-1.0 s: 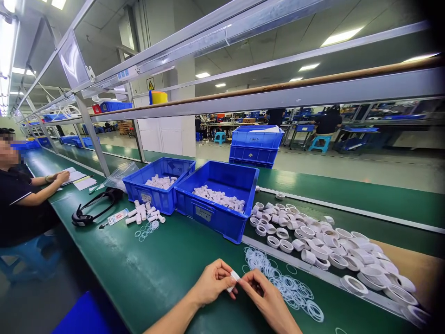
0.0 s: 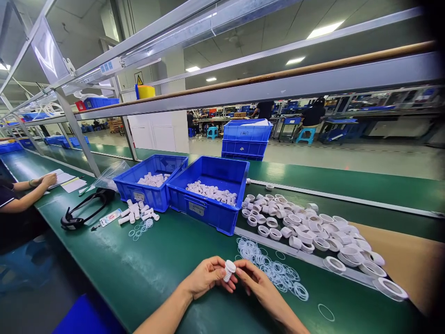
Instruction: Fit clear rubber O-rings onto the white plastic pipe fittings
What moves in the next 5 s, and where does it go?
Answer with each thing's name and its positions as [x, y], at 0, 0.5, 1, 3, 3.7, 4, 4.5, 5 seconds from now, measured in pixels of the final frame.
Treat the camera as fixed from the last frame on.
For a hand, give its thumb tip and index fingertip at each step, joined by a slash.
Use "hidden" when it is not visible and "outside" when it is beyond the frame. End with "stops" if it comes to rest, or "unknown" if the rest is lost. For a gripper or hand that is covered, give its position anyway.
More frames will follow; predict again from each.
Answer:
white plastic pipe fitting: [229, 270] [225, 270] [228, 299] stops
white plastic pipe fitting: hidden hidden hidden hidden hidden [207, 189] [200, 266] [190, 255]
left hand: [228, 273]/[230, 271] [226, 271]/[227, 266] [223, 281]/[225, 269] unknown
right hand: [236, 267]/[230, 271] [230, 273]/[232, 285] [231, 273]/[232, 285] unknown

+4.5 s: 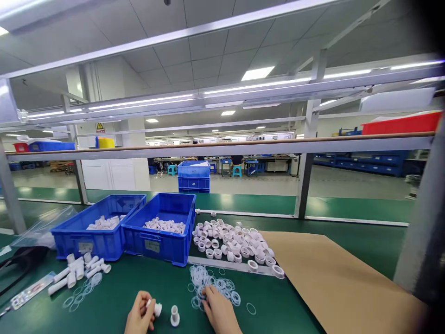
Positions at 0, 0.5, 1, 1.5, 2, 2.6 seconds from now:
white plastic pipe fitting: [154, 308] [145, 298] [160, 312] [174, 325] stops
clear rubber O-ring: hidden hidden hidden [202, 311] [180, 320] hidden
left hand: [155, 298]/[152, 305] [149, 298]/[147, 289] [162, 303]/[163, 301] [178, 323]/[177, 315] [181, 331]/[183, 311] [179, 331]/[182, 317]
right hand: [209, 301]/[202, 298] [209, 296]/[208, 298] [200, 304]/[200, 305] [203, 308]/[202, 314] [183, 316]/[184, 330] [180, 317]/[180, 331]

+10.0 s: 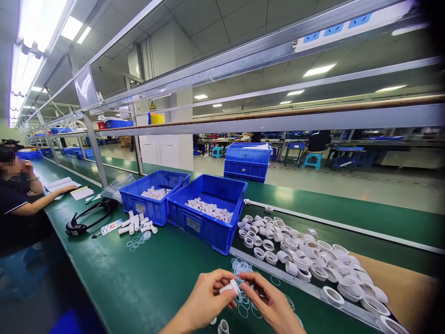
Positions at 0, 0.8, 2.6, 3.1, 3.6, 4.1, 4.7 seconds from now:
white plastic pipe fitting: hidden hidden hidden hidden hidden [219, 234] [237, 282]
left hand: [238, 295]/[240, 283] [239, 288]/[234, 284] [222, 213]/[218, 212] unknown
right hand: [243, 283]/[240, 282] [241, 288]/[243, 295] unknown

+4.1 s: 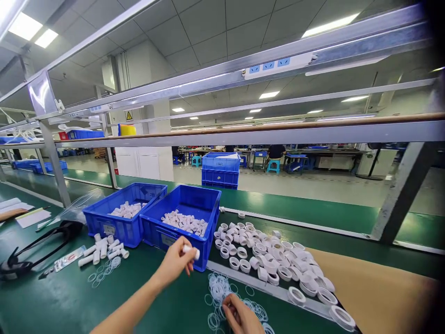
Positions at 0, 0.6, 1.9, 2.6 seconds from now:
white plastic pipe fitting: [191, 251] [209, 305] [213, 311] [218, 310]
clear rubber O-ring: hidden [228, 301] [219, 308] hidden
left hand: [196, 247]/[191, 251] [217, 306]/[214, 300] [219, 316]/[222, 305] [216, 300]/[214, 298]
right hand: [224, 303]/[224, 311] [231, 296]/[231, 301] [221, 304]/[223, 317] [222, 302]/[216, 304]

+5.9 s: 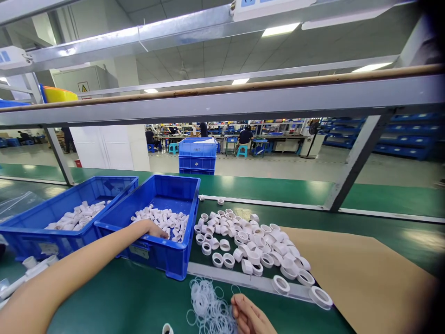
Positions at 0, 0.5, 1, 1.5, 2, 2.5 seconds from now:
white plastic pipe fitting: hidden [169, 220] [170, 303] outside outside outside
clear rubber O-ring: [236, 291] [237, 293] [232, 312] outside hidden hidden
left hand: [163, 252]/[165, 246] [170, 227]/[171, 222] [175, 310]/[173, 292] outside/[213, 329] outside outside
right hand: [236, 292]/[231, 303] [237, 290]/[231, 300] [226, 321]/[225, 326] outside outside outside

